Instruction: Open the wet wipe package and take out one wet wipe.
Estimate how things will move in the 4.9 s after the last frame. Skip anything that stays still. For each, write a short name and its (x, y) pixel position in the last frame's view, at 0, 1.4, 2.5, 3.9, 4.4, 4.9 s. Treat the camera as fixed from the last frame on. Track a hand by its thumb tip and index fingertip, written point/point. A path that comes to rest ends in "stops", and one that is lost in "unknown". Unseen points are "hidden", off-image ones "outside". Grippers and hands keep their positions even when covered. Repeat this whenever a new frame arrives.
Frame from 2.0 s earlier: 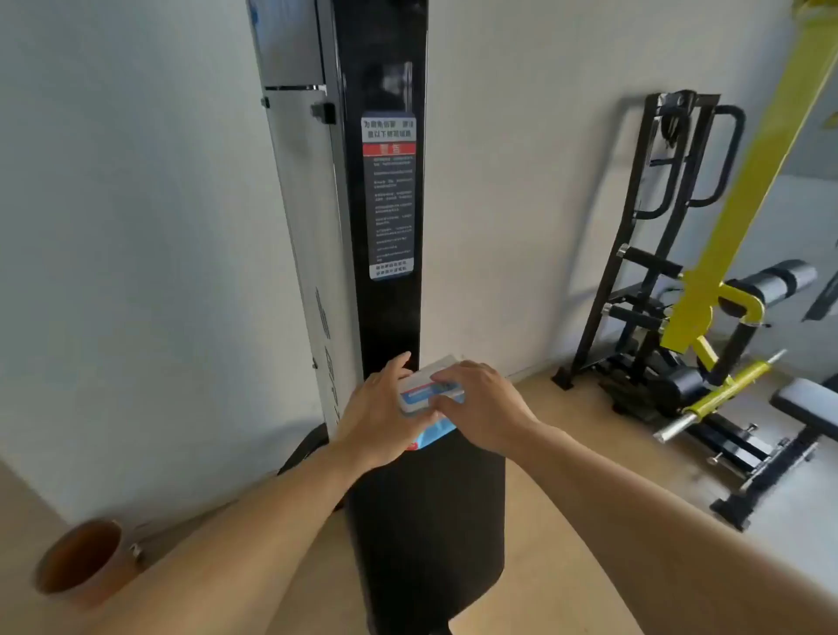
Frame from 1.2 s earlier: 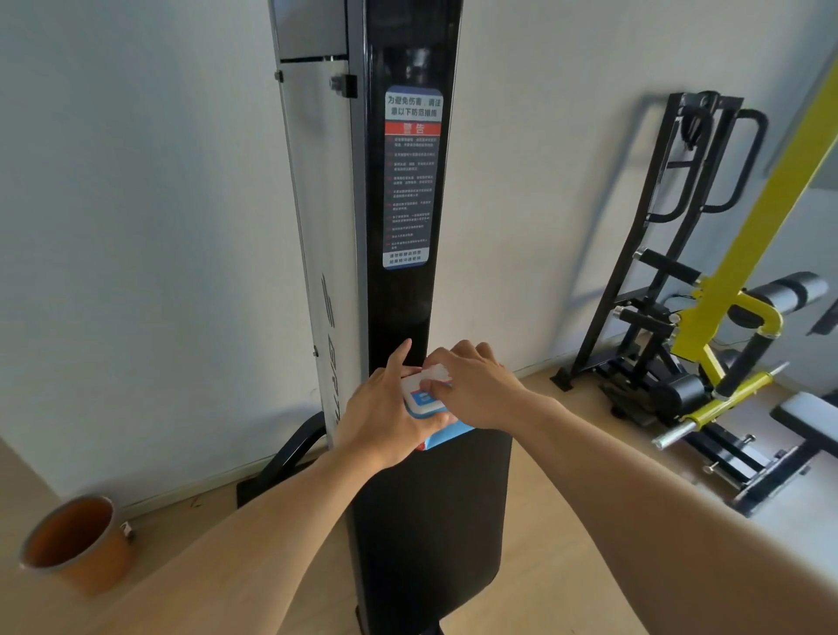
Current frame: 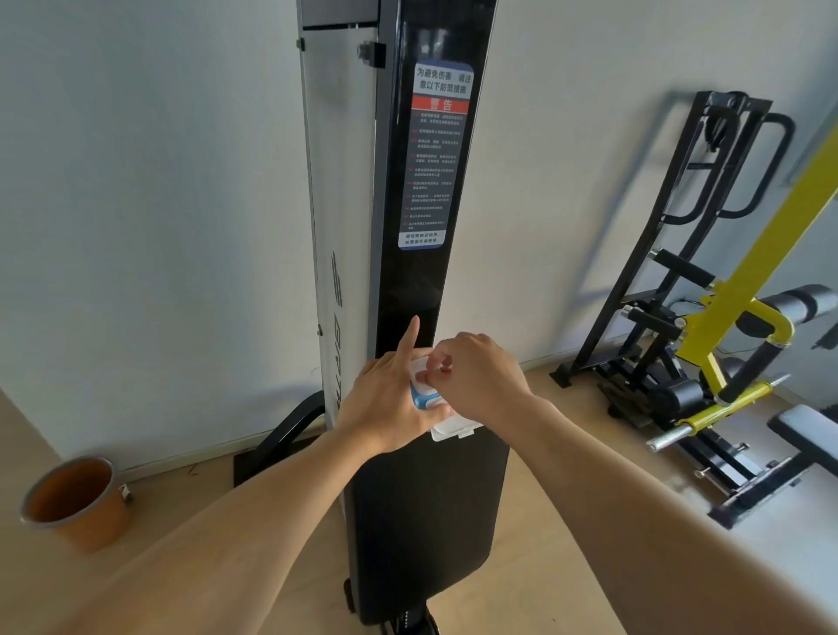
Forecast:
blue wet wipe package with white flip lid: (431, 393) (451, 385) (456, 384) (443, 388) stops
left hand: (455, 403)/(417, 316) (455, 400)/(450, 352) (454, 401)/(443, 359) stops
right hand: (419, 367)/(427, 362) (466, 333)/(463, 331) (473, 345)/(476, 343) (455, 371)/(445, 357) (446, 365)/(441, 362) (446, 371)/(437, 354)

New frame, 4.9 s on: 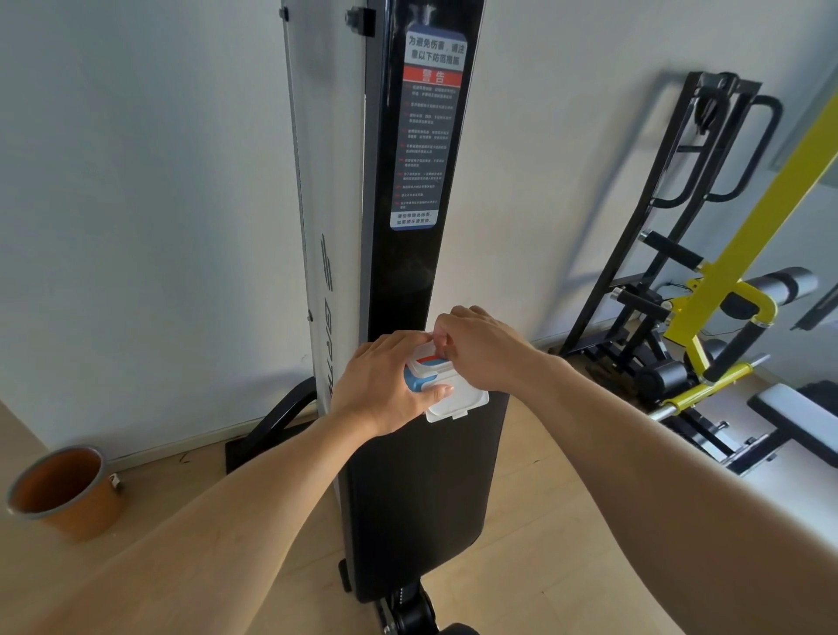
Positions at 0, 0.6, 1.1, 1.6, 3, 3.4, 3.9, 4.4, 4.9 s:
blue wet wipe package with white flip lid: (435, 371) (448, 366) (450, 363) (452, 363) (457, 360) (455, 358) (439, 363) (433, 360) (454, 362)
white wet wipe: hidden (447, 331) (448, 319) (448, 300) (463, 289) (532, 337) (508, 413) (504, 420) (565, 439)
left hand: (450, 380)/(434, 341) (449, 381)/(432, 342) (447, 377)/(434, 343) (447, 376)/(435, 342) (447, 376)/(434, 341) (447, 379)/(434, 343) (447, 379)/(421, 323) (450, 379)/(424, 326) (463, 402)/(437, 342)
right hand: (439, 353)/(430, 336) (459, 300)/(455, 306) (465, 276)/(462, 283) (473, 244)/(470, 251) (474, 234)/(491, 244) (519, 191)/(536, 196) (446, 346)/(438, 343) (445, 358)/(417, 347) (489, 406)/(488, 402)

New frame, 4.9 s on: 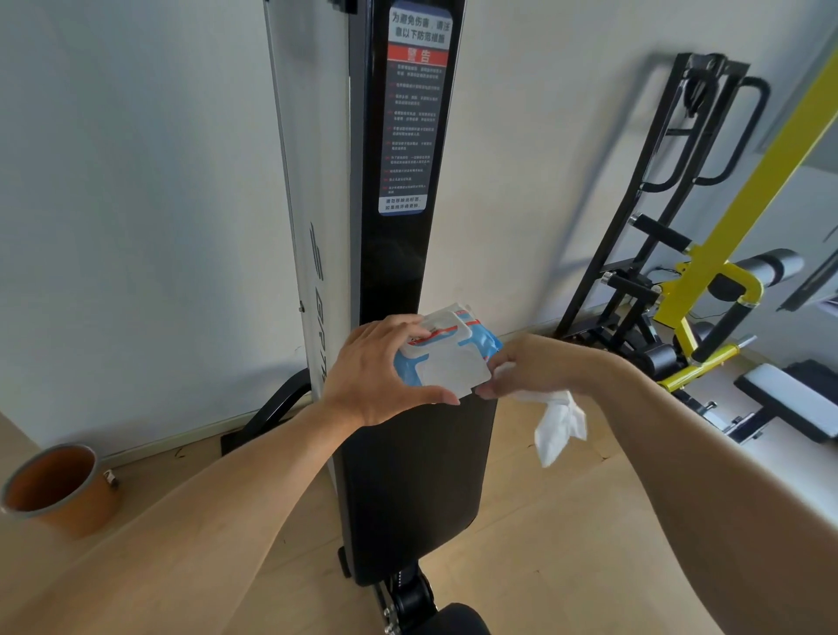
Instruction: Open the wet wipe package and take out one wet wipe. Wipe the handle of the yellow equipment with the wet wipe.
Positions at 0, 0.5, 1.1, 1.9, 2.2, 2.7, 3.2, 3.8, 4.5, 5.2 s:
blue wet wipe package with white flip lid: (446, 348) (433, 350) (428, 351) (420, 344) (420, 344) (420, 344) (420, 344) hidden hidden hidden
white wet wipe: (557, 420) (498, 401) (494, 394) (548, 461) (645, 485) outside (827, 562) (758, 437) (775, 319) (742, 319)
left hand: (455, 386)/(429, 328) (445, 364)/(415, 302) (430, 346)/(402, 304) (540, 424)/(539, 430) (626, 490)/(613, 489) outside (792, 513)/(779, 532) (745, 408)/(727, 405) (753, 302)/(739, 297) (759, 299)/(749, 270)
right hand: (482, 390)/(481, 386) (445, 324)/(434, 321) (459, 322)/(451, 320) (595, 473)/(589, 470) (696, 451)/(687, 456) outside (833, 521)/(821, 532) (756, 427)/(766, 440) (782, 304)/(780, 309) (732, 315)/(734, 310)

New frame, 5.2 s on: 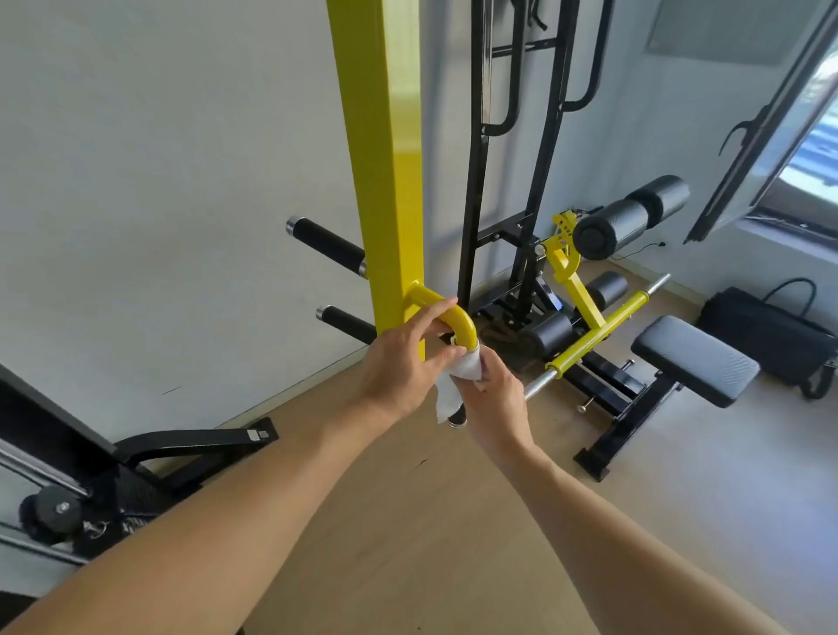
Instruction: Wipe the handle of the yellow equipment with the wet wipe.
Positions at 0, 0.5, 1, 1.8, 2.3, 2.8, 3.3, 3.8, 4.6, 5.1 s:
white wet wipe: (456, 377) (465, 372) (459, 383) (468, 369) (459, 390) (459, 382) (457, 371) (457, 377) (481, 371) (463, 394)
left hand: (466, 344)/(451, 294) (478, 340)/(444, 325) (479, 340)/(453, 326) (463, 358)/(469, 302) (463, 334)/(462, 296) (455, 323)/(463, 292) (443, 326)/(461, 294) (445, 330)/(461, 293) stops
right hand: (452, 366)/(458, 355) (457, 373)/(463, 345) (460, 365)/(463, 350) (458, 359)/(463, 339) (453, 377)/(456, 369) (452, 369)/(460, 361) (454, 353)/(458, 345) (448, 363)/(455, 363) (490, 349)/(480, 355) (475, 394)/(467, 380)

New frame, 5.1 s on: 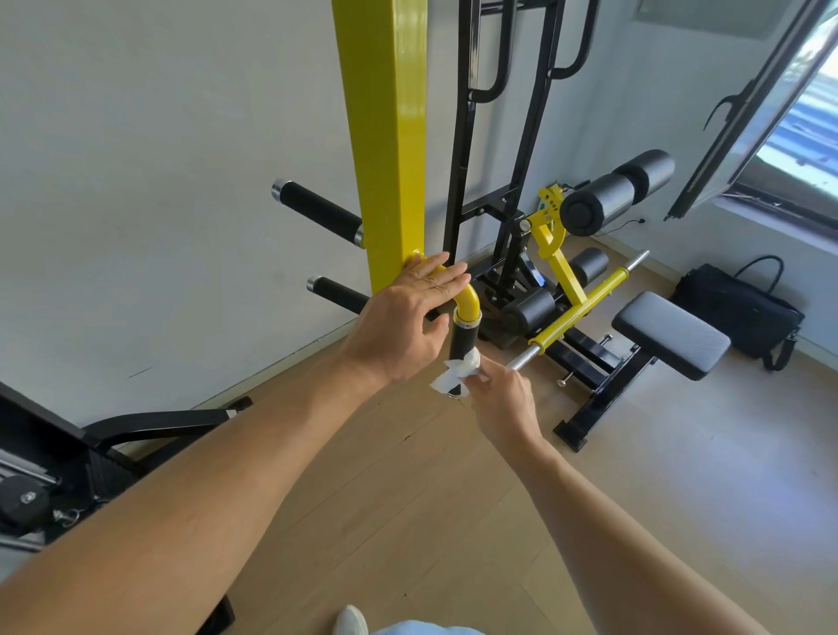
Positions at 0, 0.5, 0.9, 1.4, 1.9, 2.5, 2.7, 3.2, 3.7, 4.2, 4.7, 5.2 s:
white wet wipe: (457, 374) (469, 347) (470, 344) (473, 330) (473, 338) (460, 387) (478, 335) (476, 341) (473, 330) (472, 326) (453, 414) (372, 391)
left hand: (447, 314)/(460, 268) (450, 314)/(461, 267) (449, 314)/(460, 267) (447, 315)/(460, 267) (446, 316)/(459, 269) (448, 314)/(461, 267) (450, 315)/(462, 267) (452, 314)/(461, 267) (452, 312)/(463, 265) (450, 310)/(465, 266) (456, 337)/(462, 267) (362, 359)/(371, 365)
right hand: (470, 375)/(461, 360) (466, 346)/(476, 341) (450, 345)/(468, 326) (449, 326)/(466, 336) (451, 339)/(463, 338) (443, 391)/(454, 386) (454, 337)/(466, 334) (470, 349)/(478, 362) (445, 333)/(458, 337) (446, 333)/(457, 327) (456, 430)/(449, 432) (382, 378)/(364, 403)

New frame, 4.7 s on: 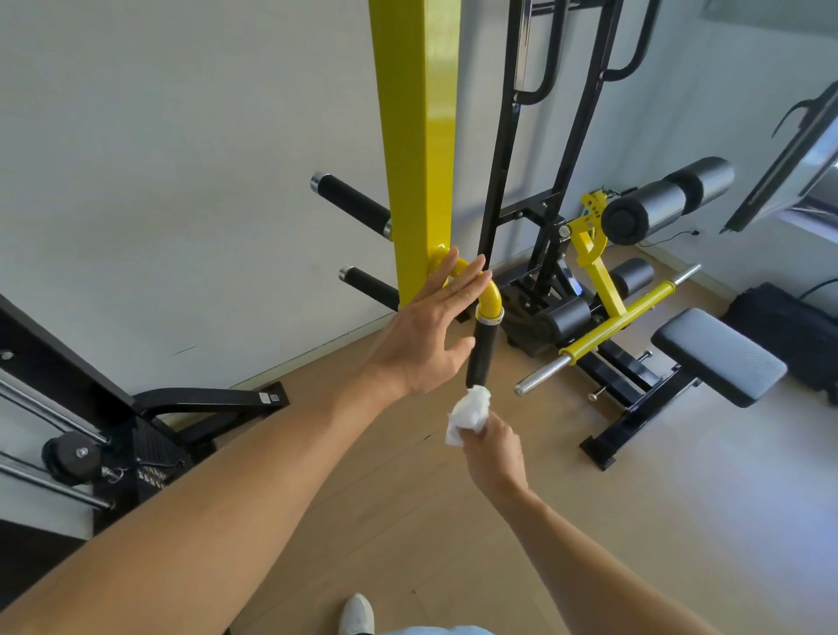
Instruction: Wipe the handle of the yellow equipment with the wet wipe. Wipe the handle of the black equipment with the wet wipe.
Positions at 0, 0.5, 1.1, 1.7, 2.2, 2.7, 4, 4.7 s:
white wet wipe: (467, 414) (385, 380) (327, 365) (298, 360) (318, 373) (298, 280) (338, 203) (331, 195)
left hand: (473, 335)/(484, 266) (377, 349)/(386, 355) (331, 366)/(332, 346) (282, 316)/(263, 342) (320, 366)/(319, 343) (288, 242)/(297, 231) (316, 181)/(341, 184) (326, 179)/(340, 194)
right hand: (469, 430)/(462, 431) (395, 369)/(376, 392) (357, 306)/(342, 327) (326, 304)/(317, 328) (325, 351)/(323, 343) (317, 259)/(317, 257) (353, 207)/(368, 203) (342, 204)/(358, 198)

